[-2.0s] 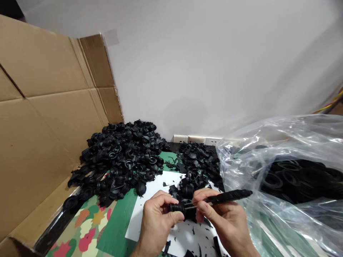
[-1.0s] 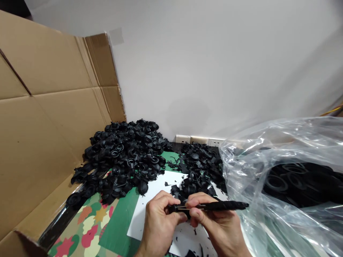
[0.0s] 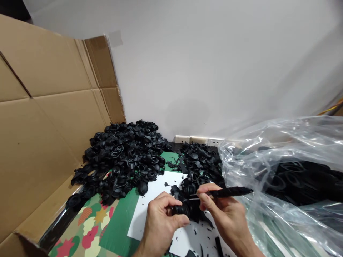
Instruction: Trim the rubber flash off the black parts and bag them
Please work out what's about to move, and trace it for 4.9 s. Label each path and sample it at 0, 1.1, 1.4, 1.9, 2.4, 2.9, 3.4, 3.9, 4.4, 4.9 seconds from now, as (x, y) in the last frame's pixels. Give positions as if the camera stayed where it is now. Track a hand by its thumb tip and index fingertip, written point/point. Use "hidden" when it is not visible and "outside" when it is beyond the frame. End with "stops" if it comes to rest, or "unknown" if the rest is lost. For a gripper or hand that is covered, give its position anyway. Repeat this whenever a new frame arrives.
black pen-shaped trimming tool: (225, 193) (203, 197) (204, 194) (201, 190) (218, 199) (217, 206) (252, 203) (221, 193) (215, 194) (211, 202)
black ribbed rubber part: (181, 211) (178, 206) (179, 208) (177, 207) (171, 209) (172, 211) (177, 221) (173, 210) (171, 212) (170, 221)
left hand: (186, 218)/(186, 208) (184, 216)/(182, 197) (185, 216)/(181, 199) (180, 210)/(179, 201) (178, 209)/(178, 209) (179, 212)/(180, 213) (187, 230)/(185, 225) (180, 218)/(177, 208) (178, 220)/(176, 209) (176, 226)/(174, 215)
right hand: (200, 193)/(200, 194) (182, 206)/(183, 212) (185, 202)/(187, 214) (183, 200)/(186, 213) (200, 200)/(191, 193) (192, 207)/(189, 204) (212, 191)/(209, 191) (202, 194)/(198, 200) (197, 197)/(194, 205) (197, 201)/(191, 210)

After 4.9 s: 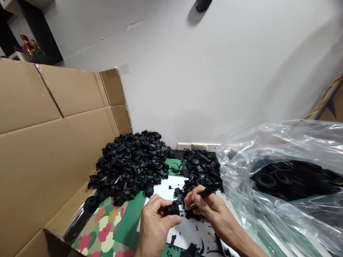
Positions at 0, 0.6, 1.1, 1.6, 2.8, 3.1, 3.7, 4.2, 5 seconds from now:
black pen-shaped trimming tool: (205, 194) (192, 191) (183, 210) (180, 214) (278, 177) (214, 187) (184, 193) (185, 192) (175, 188)
black ribbed rubber part: (171, 210) (170, 216) (171, 217) hidden (260, 182) stops
black ribbed rubber part: hidden hidden hidden hidden (191, 192) (179, 187) (177, 199) (181, 201) (178, 199)
left hand: (179, 217)/(176, 208) (175, 218)/(173, 219) (179, 219)/(180, 223) (180, 217)/(183, 219) (188, 198)/(191, 191) (178, 185)/(174, 180) (183, 200)/(176, 200) (183, 189)/(178, 202) (178, 188)/(178, 196)
right hand: (193, 193)/(190, 203) (185, 197)/(191, 214) (184, 212)/(180, 221) (193, 208)/(189, 209) (260, 177)/(259, 178) (201, 186)/(202, 196) (186, 196)/(187, 205) (182, 194)/(182, 202) (179, 185)/(180, 190)

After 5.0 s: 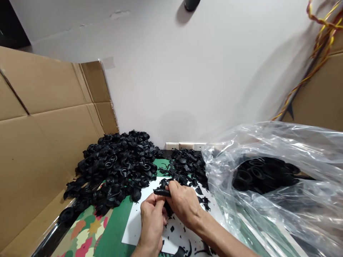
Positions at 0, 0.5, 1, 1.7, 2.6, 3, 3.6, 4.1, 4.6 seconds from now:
black pen-shaped trimming tool: (163, 193) (162, 196) (161, 191) (196, 167) (183, 183) (186, 183) (179, 192) (190, 163) (188, 174)
black ribbed rubber part: (166, 204) (166, 206) (167, 204) (159, 218) (167, 185) (172, 183) (167, 193) (180, 222) (164, 203)
right hand: (168, 189)/(168, 194) (165, 187)/(169, 192) (166, 183)/(167, 187) (189, 169)/(190, 172) (179, 183)/(176, 181) (179, 185)/(177, 190) (173, 186)/(179, 199) (181, 166)/(181, 171) (182, 176)/(183, 182)

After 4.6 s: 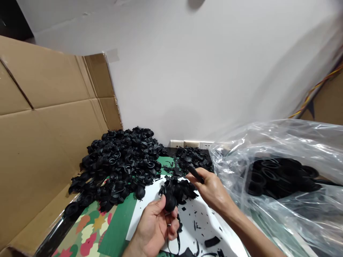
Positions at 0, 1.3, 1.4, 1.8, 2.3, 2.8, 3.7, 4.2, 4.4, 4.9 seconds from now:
black pen-shaped trimming tool: (195, 173) (185, 189) (183, 188) (180, 181) (196, 171) (199, 187) (198, 197) (203, 189) (205, 189) (203, 186)
black ribbed rubber part: (170, 202) (175, 203) (175, 204) (173, 198) (171, 198) (178, 202) (189, 211) (169, 200) stops
left hand: (168, 191)/(171, 206) (180, 205)/(182, 214) (178, 205)/(182, 214) (174, 199)/(178, 209) (177, 202)/(176, 199) (181, 205)/(177, 195) (188, 207)/(189, 199) (170, 198)/(170, 189) stops
right hand: (188, 175)/(189, 181) (180, 195)/(183, 202) (178, 195)/(179, 200) (176, 187)/(179, 195) (193, 174)/(195, 180) (188, 190)/(185, 193) (190, 194)/(192, 206) (195, 189)/(190, 187) (199, 188)/(195, 192) (195, 187)/(190, 193)

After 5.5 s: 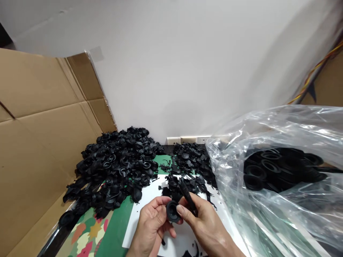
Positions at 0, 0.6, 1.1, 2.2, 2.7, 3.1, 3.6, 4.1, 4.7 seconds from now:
black pen-shaped trimming tool: (188, 197) (189, 196) (188, 193) (203, 203) (201, 206) (208, 215) (204, 208) (204, 205) (204, 201)
right hand: (176, 203)/(179, 213) (178, 202)/(185, 213) (180, 198)/(183, 204) (180, 208)/(184, 205) (179, 210)/(181, 209) (182, 209)/(184, 215) (179, 209)/(181, 210) (179, 205)/(182, 209) (181, 202)/(184, 205)

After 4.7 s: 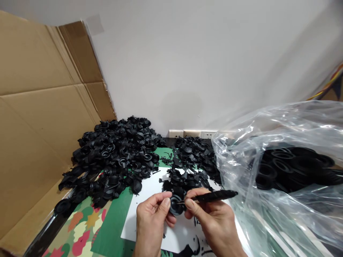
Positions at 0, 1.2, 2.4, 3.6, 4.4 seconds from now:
black pen-shaped trimming tool: (211, 197) (208, 201) (192, 191) stops
left hand: (171, 194)/(171, 194) (172, 196)/(171, 195) (178, 200)/(174, 196) (176, 203)/(172, 203) (177, 201)/(171, 201)
right hand: (185, 197)/(187, 200) (183, 203)/(185, 202) (184, 198)/(186, 207) (179, 209)/(183, 204) (178, 206)/(183, 203)

